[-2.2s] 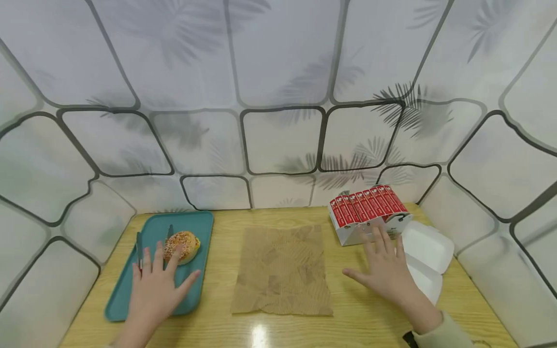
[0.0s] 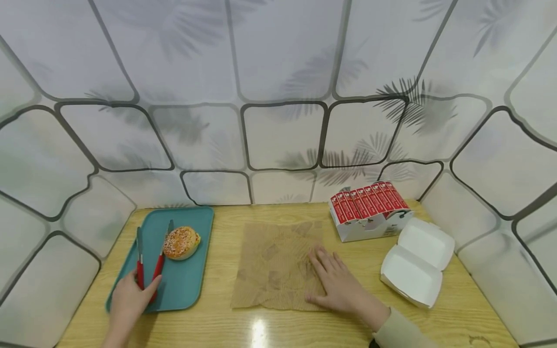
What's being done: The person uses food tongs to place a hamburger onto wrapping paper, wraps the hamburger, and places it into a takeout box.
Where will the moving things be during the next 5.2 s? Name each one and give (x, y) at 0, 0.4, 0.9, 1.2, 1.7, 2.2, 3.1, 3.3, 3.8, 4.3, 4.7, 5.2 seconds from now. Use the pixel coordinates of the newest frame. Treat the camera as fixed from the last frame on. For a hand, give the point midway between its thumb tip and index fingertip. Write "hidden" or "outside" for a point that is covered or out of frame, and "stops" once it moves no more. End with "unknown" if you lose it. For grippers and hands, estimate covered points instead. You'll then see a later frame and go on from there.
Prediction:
red-handled metal tongs: (151, 261) (152, 261) (151, 260) (148, 260) (140, 263) (131, 267) (139, 280) (144, 283) (151, 282) (154, 279) (157, 277) (162, 277)
left hand: (151, 274) (152, 274) (146, 274) (143, 276) (132, 279) (117, 286) (121, 305) (125, 308) (137, 303) (140, 299) (142, 296) (148, 294)

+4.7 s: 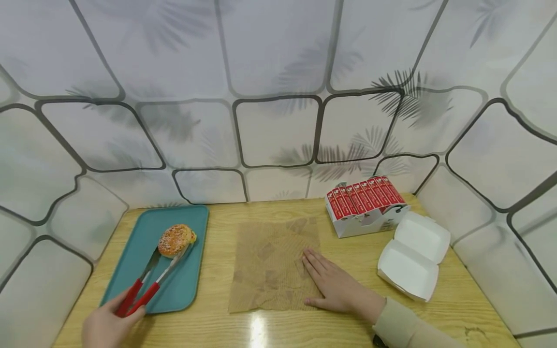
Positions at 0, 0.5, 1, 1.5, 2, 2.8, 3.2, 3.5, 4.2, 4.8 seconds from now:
red-handled metal tongs: (150, 280) (155, 280) (161, 276) (178, 273) (196, 270) (218, 271) (229, 274) (236, 275) (242, 281) (242, 282)
sesame hamburger: (177, 242) (181, 240) (189, 238) (207, 234) (226, 233) (250, 239) (263, 244) (270, 246) (279, 255) (279, 255)
left hand: (136, 299) (142, 297) (149, 293) (168, 288) (185, 284) (206, 285) (217, 287) (223, 288) (229, 293) (230, 294)

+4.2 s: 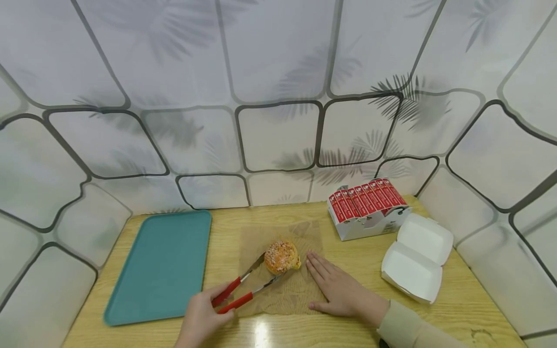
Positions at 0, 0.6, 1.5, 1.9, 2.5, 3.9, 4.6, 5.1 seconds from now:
red-handled metal tongs: (246, 285) (246, 286) (243, 287) (239, 285) (219, 276) (179, 268) (166, 268) (165, 268)
left hand: (233, 297) (234, 298) (231, 299) (226, 298) (207, 288) (169, 280) (156, 280) (155, 283)

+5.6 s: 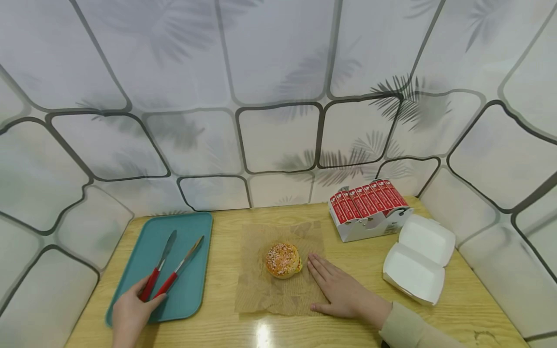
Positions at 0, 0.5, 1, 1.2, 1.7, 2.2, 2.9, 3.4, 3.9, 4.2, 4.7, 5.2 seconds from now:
left hand: (157, 286) (154, 283) (152, 275) (159, 272) (181, 265) (202, 260) (221, 248) (232, 244) (239, 237) (241, 234) (245, 229) (250, 230)

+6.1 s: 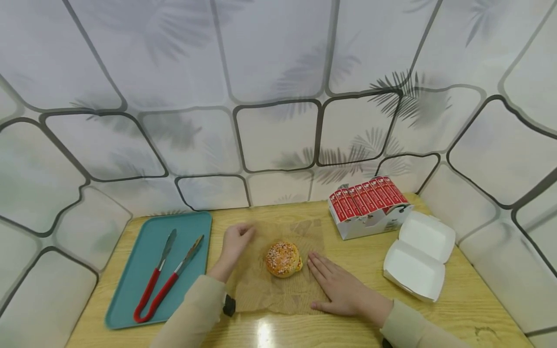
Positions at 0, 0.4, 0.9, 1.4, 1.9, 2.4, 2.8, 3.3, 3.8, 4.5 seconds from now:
brown wrapping paper: (283, 276) (284, 276) (288, 278) (292, 277) (293, 277) (293, 276) (293, 276) (294, 276) (293, 276) (289, 269)
left hand: (255, 228) (269, 234) (285, 247) (291, 263) (290, 267) (290, 267) (289, 266) (289, 266) (289, 265) (288, 261)

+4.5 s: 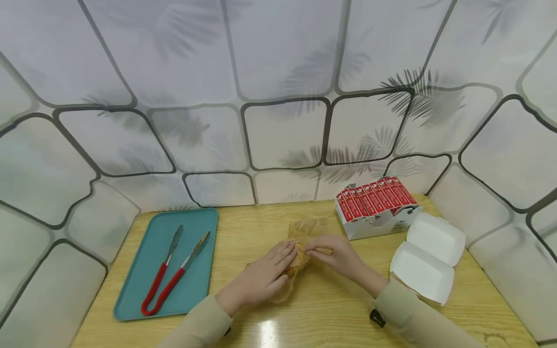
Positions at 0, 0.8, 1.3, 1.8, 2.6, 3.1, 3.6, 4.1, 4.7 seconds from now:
left hand: (293, 260) (288, 249) (282, 243) (286, 256) (290, 274) (290, 272) (288, 267) (287, 267) unknown
right hand: (306, 252) (291, 237) (290, 238) (288, 240) (286, 238) (286, 238) (286, 238) (290, 231) (316, 226)

